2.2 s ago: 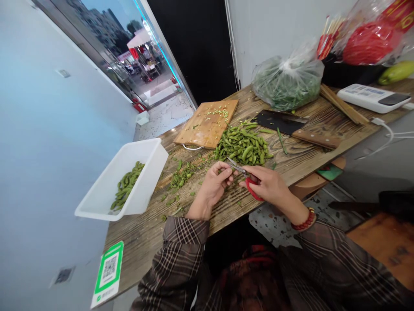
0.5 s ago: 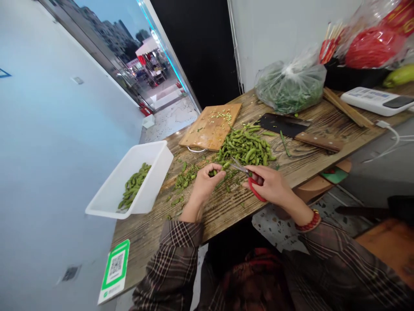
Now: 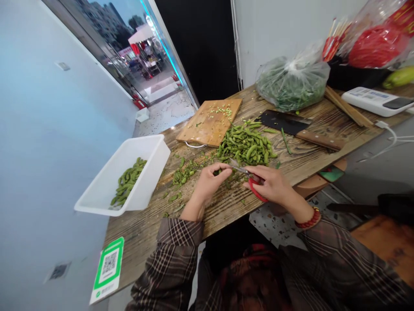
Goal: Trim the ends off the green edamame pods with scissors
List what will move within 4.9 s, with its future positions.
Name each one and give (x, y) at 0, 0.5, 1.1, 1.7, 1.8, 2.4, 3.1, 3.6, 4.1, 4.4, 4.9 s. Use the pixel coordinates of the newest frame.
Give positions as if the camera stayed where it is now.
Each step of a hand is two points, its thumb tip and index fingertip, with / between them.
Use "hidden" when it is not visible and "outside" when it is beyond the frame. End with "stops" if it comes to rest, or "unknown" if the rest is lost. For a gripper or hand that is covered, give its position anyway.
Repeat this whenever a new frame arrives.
red-handled scissors: (251, 179) (250, 180) (251, 179) (249, 180) (249, 182) (258, 172) (250, 169) (224, 153) (224, 162) (228, 161) (225, 163)
green edamame pod: hidden hidden hidden hidden hidden hidden (211, 165) (196, 163) (202, 166) stops
left hand: (232, 171)/(232, 172) (234, 175)/(232, 176) (228, 168)/(222, 168) (228, 167)/(226, 169) (227, 166)/(225, 169) (220, 156)/(219, 155) (213, 163)/(212, 166) (204, 159)/(201, 160) (214, 163)/(205, 161) (197, 162)/(192, 152) (210, 162)/(212, 164)
right hand: (245, 184)/(243, 170) (245, 185)/(241, 173) (244, 185)/(243, 169) (245, 187)/(241, 173) (245, 187)/(240, 173) (251, 176)/(250, 163) (243, 176)/(238, 164) (220, 161)/(215, 150) (222, 170)/(216, 161) (222, 166)/(219, 158) (223, 173)/(215, 161)

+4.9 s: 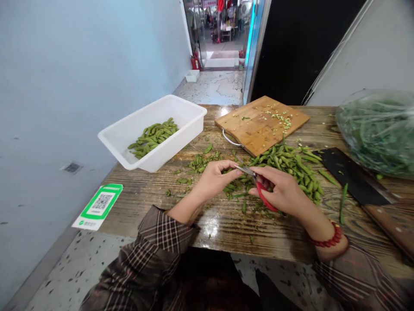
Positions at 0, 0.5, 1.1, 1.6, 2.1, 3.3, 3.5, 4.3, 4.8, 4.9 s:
left hand: (245, 172)/(244, 173) (246, 177)/(244, 177) (241, 171)/(237, 171) (241, 167)/(236, 165) (243, 169)/(238, 168) (243, 165)/(238, 164) (243, 164)/(239, 165) (247, 173)/(246, 173) (239, 167)/(236, 166) (239, 166)/(236, 165)
right hand: (250, 191)/(248, 172) (250, 193)/(245, 177) (252, 186)/(250, 176) (248, 192)/(248, 169) (252, 188)/(249, 174) (254, 186)/(253, 167) (253, 186)/(253, 167) (253, 188)/(249, 174) (254, 183)/(253, 169) (253, 184)/(252, 168)

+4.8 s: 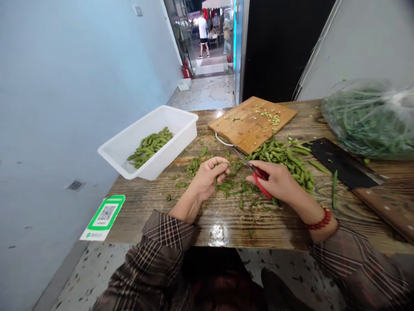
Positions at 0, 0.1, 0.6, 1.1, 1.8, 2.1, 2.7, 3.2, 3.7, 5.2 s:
red-handled scissors: (255, 174) (255, 175) (252, 180) (271, 160) (266, 160) (264, 162) (267, 163) (258, 171) (254, 177) (254, 177)
green edamame pod: (225, 166) (225, 167) (229, 173) (218, 173) hidden hidden hidden hidden hidden hidden
green edamame pod: hidden hidden hidden hidden (245, 158) (243, 166) (248, 174) (234, 167) (227, 171) (234, 167)
left hand: (231, 166)/(229, 166) (231, 166)/(229, 164) (237, 171)/(234, 170) (229, 160)/(226, 163) (248, 162)/(245, 164) (244, 170)/(239, 172) (248, 174)/(248, 177) (241, 171)/(233, 171) (239, 172)/(233, 173) (235, 163)/(232, 165)
right hand: (247, 180)/(246, 167) (247, 181)/(245, 166) (244, 186)/(241, 172) (261, 161)/(261, 149) (258, 163)/(258, 150) (253, 167)/(254, 152) (258, 170)/(253, 153) (248, 178)/(247, 161) (245, 187)/(244, 168) (246, 183)/(244, 169)

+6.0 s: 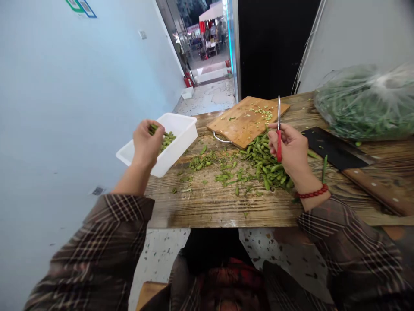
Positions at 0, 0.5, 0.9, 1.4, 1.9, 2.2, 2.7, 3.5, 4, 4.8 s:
red-handled scissors: (279, 136) (279, 137) (275, 137) (247, 166) (246, 171) (245, 172) (246, 165) (244, 167) (254, 158) (272, 140)
green edamame pod: hidden hidden (233, 159) (225, 161) (225, 166) (225, 170) (223, 159) (227, 162) hidden hidden
left hand: (166, 130)/(164, 126) (216, 160)/(217, 160) (233, 164)/(232, 165) (229, 161)/(226, 158) (236, 165)/(234, 165) (235, 168)/(233, 171) (226, 157)/(222, 156) (232, 161)/(227, 161) (230, 163)/(229, 171) (210, 154)/(211, 148)
right hand: (269, 132)/(268, 127) (269, 132)/(269, 127) (265, 135)/(265, 129) (240, 174)/(237, 159) (239, 179)/(235, 165) (241, 179)/(237, 172) (239, 173)/(237, 158) (237, 176)/(236, 167) unknown

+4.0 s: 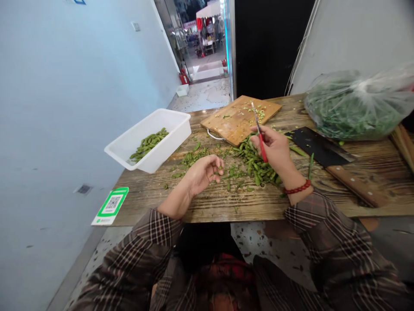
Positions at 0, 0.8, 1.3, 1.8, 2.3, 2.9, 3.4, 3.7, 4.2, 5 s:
red-handled scissors: (245, 155) (263, 138) (261, 138) (256, 143) (240, 158) (231, 155) (225, 163) stops
green edamame pod: hidden hidden (239, 151) (215, 159) (214, 154) (203, 153) (205, 157) stops
left hand: (222, 159)/(220, 166) (203, 151)/(204, 145) (241, 158)/(240, 155) (220, 162)/(219, 164) (218, 158)/(219, 154) (208, 154)/(211, 152) (213, 158)/(213, 156) (216, 160)/(215, 160) (216, 161)/(214, 162) (211, 153)/(210, 155)

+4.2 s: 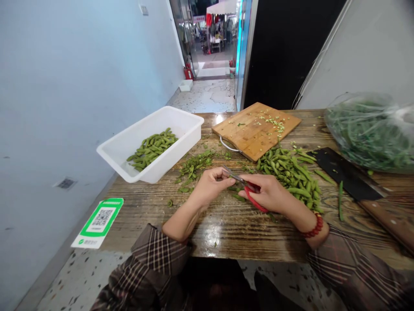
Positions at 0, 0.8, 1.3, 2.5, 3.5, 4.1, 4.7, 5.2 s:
red-handled scissors: (248, 187) (247, 185) (250, 181) (252, 180) (249, 187) (248, 184) (248, 181) (255, 173)
left hand: (239, 181)/(234, 181) (234, 171)/(230, 172) (231, 170)/(229, 172) (233, 176)/(230, 177) (239, 181)/(235, 184) (231, 172)/(227, 170) (230, 171)/(227, 169) (246, 191)/(246, 190)
right hand: (239, 194)/(236, 186) (238, 191)/(238, 175) (243, 185)/(241, 176) (243, 188)/(241, 173) (241, 192)/(240, 186) (239, 191)/(239, 175) (242, 188)/(240, 178) (248, 177)/(247, 165)

